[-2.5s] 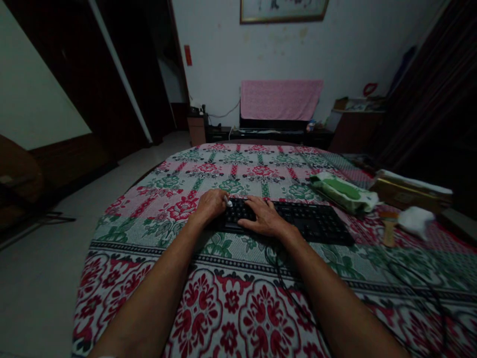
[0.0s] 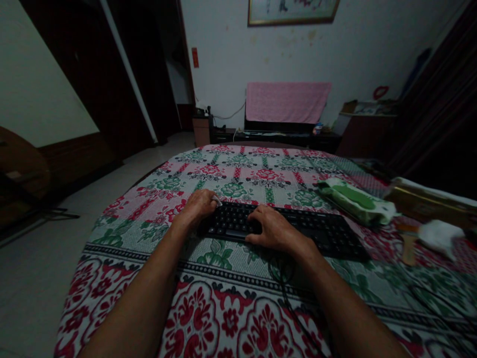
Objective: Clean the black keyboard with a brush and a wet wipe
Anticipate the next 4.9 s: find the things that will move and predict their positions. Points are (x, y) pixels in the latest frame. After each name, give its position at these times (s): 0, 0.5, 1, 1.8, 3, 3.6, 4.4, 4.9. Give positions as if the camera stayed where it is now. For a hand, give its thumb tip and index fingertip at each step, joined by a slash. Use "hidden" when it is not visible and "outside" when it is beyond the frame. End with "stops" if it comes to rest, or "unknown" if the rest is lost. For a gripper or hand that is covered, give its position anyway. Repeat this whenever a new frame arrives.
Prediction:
small white wet wipe: (217, 201) (218, 201) (216, 200) (208, 205) (219, 207) (220, 209) (223, 209) (225, 209)
left hand: (213, 202)/(219, 201) (213, 203)/(219, 201) (210, 202)/(217, 199) (203, 205)/(208, 205) (214, 206)/(219, 207) (214, 208)/(220, 209) (219, 209)/(224, 212) (220, 208)/(225, 211)
right hand: (248, 238)/(248, 221) (247, 238)/(246, 226) (247, 238)/(246, 232) (248, 237)/(245, 234) (248, 237)/(246, 235) (247, 237)/(245, 234) (252, 235)/(247, 225) (254, 235)/(248, 223)

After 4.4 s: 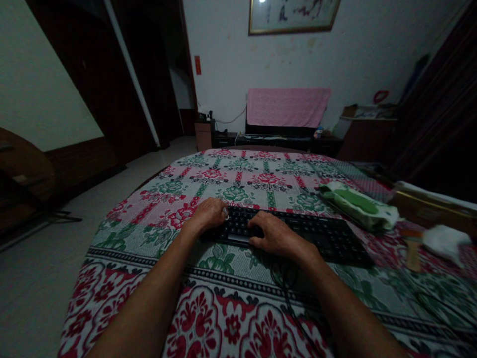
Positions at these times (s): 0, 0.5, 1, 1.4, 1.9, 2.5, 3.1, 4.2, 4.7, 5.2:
small white wet wipe: (225, 213) (227, 213) (227, 212) (232, 212) (236, 208) (230, 211) (233, 213) (228, 206) (232, 208) (235, 209)
black keyboard: (285, 233) (285, 233) (285, 233) (285, 233) (285, 233) (285, 233) (285, 233) (282, 221) stops
left hand: (221, 212)/(226, 216) (222, 212)/(227, 215) (222, 210)/(227, 211) (226, 211)/(232, 213) (228, 209)/(236, 208) (223, 211)/(231, 212) (227, 213)/(234, 214) (221, 207)/(229, 206) (222, 207)/(231, 208) (226, 208)/(234, 210)
right hand: (254, 240)/(249, 229) (256, 239)/(250, 227) (258, 239)/(253, 227) (259, 239)/(254, 227) (258, 238)/(253, 226) (257, 241)/(253, 227) (262, 248)/(251, 226) (261, 235)/(251, 219) (257, 235)/(252, 220) (257, 236)/(252, 220)

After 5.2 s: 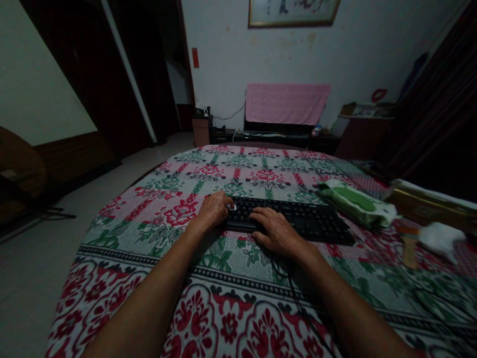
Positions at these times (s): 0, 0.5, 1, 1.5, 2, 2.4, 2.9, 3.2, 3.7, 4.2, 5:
small white wet wipe: (233, 206) (228, 208) (221, 206) (230, 209) (227, 207) (228, 208) (229, 210) (223, 206) (218, 206) stops
left hand: (224, 205)/(232, 207) (219, 207)/(227, 209) (213, 206)/(220, 208) (223, 208)/(230, 211) (220, 206)/(228, 208) (220, 207)/(227, 209) (222, 207)/(229, 210) (230, 208)/(227, 211) (210, 203)/(218, 197) (210, 207)/(215, 205) (211, 205)/(216, 201)

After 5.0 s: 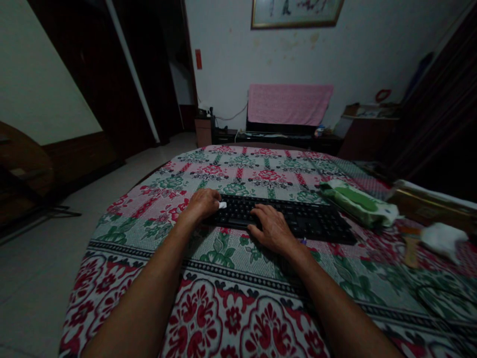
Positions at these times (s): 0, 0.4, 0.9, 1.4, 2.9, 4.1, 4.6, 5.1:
small white wet wipe: (222, 205) (218, 202) (214, 192) hidden (223, 195) (216, 193) (217, 193) (221, 194)
left hand: (215, 203)/(219, 200) (211, 200)/(215, 197) (212, 199)/(213, 188) unknown

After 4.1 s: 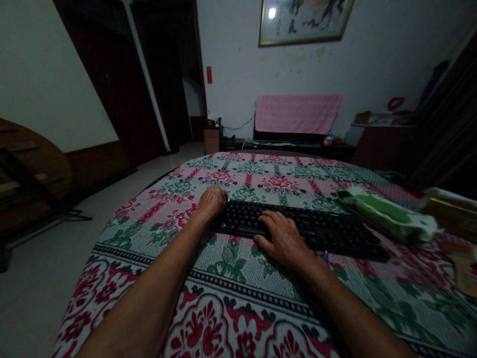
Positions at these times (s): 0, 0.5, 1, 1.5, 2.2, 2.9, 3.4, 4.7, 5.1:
left hand: (220, 198)/(226, 200) (221, 198)/(227, 200) (224, 200)/(230, 201) (217, 200)/(225, 200) (217, 202)/(222, 203) (225, 207)/(230, 207) (219, 204)/(221, 205) (226, 210)/(227, 210) (228, 211)/(228, 212)
right hand: (258, 236)/(258, 220) (258, 236)/(258, 221) (258, 236)/(258, 221) (258, 236)/(258, 221) (260, 237)/(258, 221) (278, 241)/(266, 220) (271, 238)/(262, 221) (267, 238)/(262, 221) (267, 237)/(261, 222)

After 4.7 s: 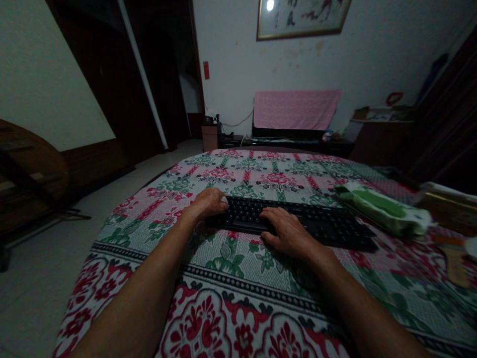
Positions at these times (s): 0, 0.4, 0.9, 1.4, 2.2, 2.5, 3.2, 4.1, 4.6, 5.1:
small white wet wipe: (224, 201) (227, 202) (233, 202) (243, 203) (243, 198) (240, 196) (237, 196) (232, 202) (231, 203) (227, 202)
left hand: (224, 207)/(225, 207) (226, 208)/(227, 209) (234, 206)/(233, 208) (239, 206)/(244, 205) (238, 201)/(246, 200) (238, 200)/(242, 201) (234, 198)/(238, 197) (228, 204)/(233, 205) (227, 204)/(234, 206) (223, 202)/(230, 204)

